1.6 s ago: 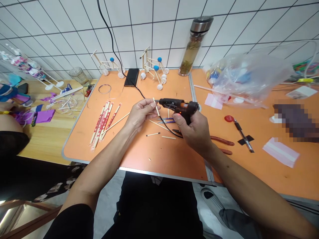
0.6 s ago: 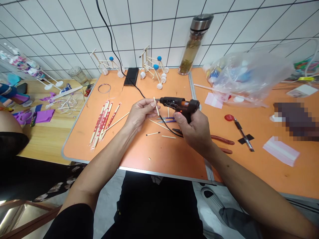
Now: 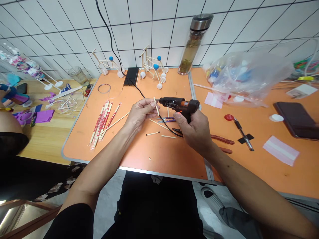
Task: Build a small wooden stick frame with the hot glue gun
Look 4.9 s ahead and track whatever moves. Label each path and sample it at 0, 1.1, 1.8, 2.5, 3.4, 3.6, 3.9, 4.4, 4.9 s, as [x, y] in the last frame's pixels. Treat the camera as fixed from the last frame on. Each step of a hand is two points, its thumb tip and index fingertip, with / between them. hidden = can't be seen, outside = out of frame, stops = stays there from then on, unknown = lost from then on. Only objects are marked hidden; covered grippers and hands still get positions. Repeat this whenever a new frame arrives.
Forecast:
black hot glue gun: [180, 106] [180, 107] [178, 108] [177, 108] [175, 109] [175, 109] [174, 110] [174, 110] [179, 106]
short wooden stick: [157, 106] [156, 106] [153, 103] [152, 102] [150, 101] [149, 100] [148, 100] [147, 99] [144, 97]
left hand: [160, 101]/[155, 103] [158, 100]/[155, 102] [156, 97]/[153, 99] [154, 97]/[152, 98] [151, 95]/[149, 97] [150, 95]/[148, 96] [149, 94]/[147, 95] [149, 93]/[146, 95] [147, 90]/[143, 93]
right hand: [174, 112]/[173, 109] [174, 113]/[173, 110] [173, 114]/[171, 110] [172, 115]/[170, 109] [171, 116]/[169, 112] [170, 116]/[169, 113] [170, 116]/[169, 113] [169, 117]/[169, 114] [176, 113]/[175, 111]

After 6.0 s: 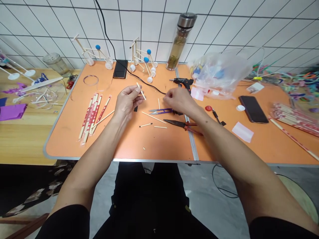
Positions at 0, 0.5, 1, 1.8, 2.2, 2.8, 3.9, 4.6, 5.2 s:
short wooden stick: [142, 91] [142, 93] [146, 96] stops
short wooden stick: [159, 104] [156, 100] [152, 90] [149, 92] [148, 93] [148, 93] [148, 93] [150, 94] [153, 95]
left hand: [144, 85]/[140, 88] [144, 87]/[141, 89] [149, 90]/[146, 93] [152, 92]/[147, 95] [152, 92]/[147, 95] [152, 92]/[147, 95] [151, 92]/[146, 95] [152, 93]/[147, 96] [152, 96]/[148, 98]
right hand: [167, 98]/[167, 101] [161, 105]/[160, 107] [152, 100]/[154, 101] [150, 101]/[152, 103] [150, 102]/[151, 103] [150, 102]/[151, 102] [149, 101]/[149, 102] [150, 104]/[149, 104] [151, 104]/[150, 104]

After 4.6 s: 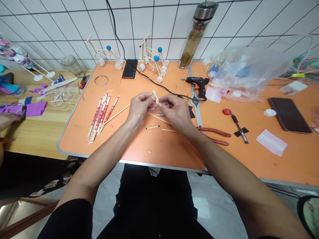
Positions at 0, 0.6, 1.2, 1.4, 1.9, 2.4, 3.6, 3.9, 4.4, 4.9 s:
left hand: [161, 94]/[155, 97] [160, 97]/[156, 98] [161, 98]/[157, 99] [165, 99]/[157, 100] [162, 96]/[154, 99] [157, 93]/[151, 97] [158, 92]/[153, 96] [154, 86]/[150, 91] [153, 92]/[151, 97] [153, 93]/[151, 97]
right hand: [158, 105]/[157, 105] [159, 106]/[158, 105] [160, 107]/[158, 106] [159, 108]/[158, 107] [157, 105]/[155, 106] [158, 104]/[155, 103] [157, 104]/[161, 106] [159, 105]/[163, 106] stops

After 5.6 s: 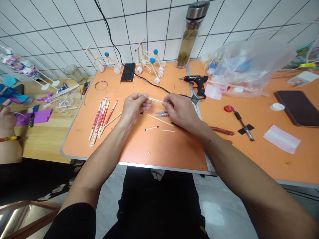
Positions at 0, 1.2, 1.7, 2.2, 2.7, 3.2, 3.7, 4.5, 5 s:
short wooden stick: [156, 101] [156, 101] [157, 95] [161, 95] [161, 97] stops
short wooden stick: [157, 100] [156, 100] [157, 94] [161, 94] [161, 96] stops
left hand: [151, 92]/[147, 98] [151, 99]/[147, 103] [149, 92]/[147, 100] [155, 89]/[152, 100] stops
right hand: [165, 104]/[164, 106] [167, 100]/[163, 104] [165, 91]/[167, 95] [165, 93]/[170, 95] [165, 94]/[170, 96] [164, 95]/[168, 95] [162, 95]/[168, 97] stops

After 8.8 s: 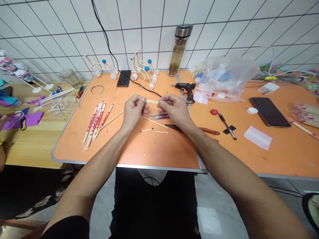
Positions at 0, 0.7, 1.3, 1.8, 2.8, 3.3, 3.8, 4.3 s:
short wooden stick: [152, 102] [152, 101] [150, 103] [152, 102] [149, 99] [139, 94] [140, 95] [145, 99]
short wooden stick: [152, 101] [152, 100] [150, 102] [152, 100] [150, 98] [140, 94] [141, 95] [146, 99]
left hand: [149, 94]/[145, 104] [148, 92]/[144, 102] [147, 95]/[143, 104] [148, 93]/[145, 99] [154, 101]/[152, 102] [143, 93]/[142, 95] [142, 95]/[143, 97] [146, 103]/[148, 101]
right hand: [156, 100]/[160, 103] [155, 101]/[160, 102] [158, 105]/[156, 107] [155, 102]/[160, 102] [151, 107]/[154, 107] [181, 93]/[181, 94] [206, 87]/[205, 85] [192, 91]/[194, 89]

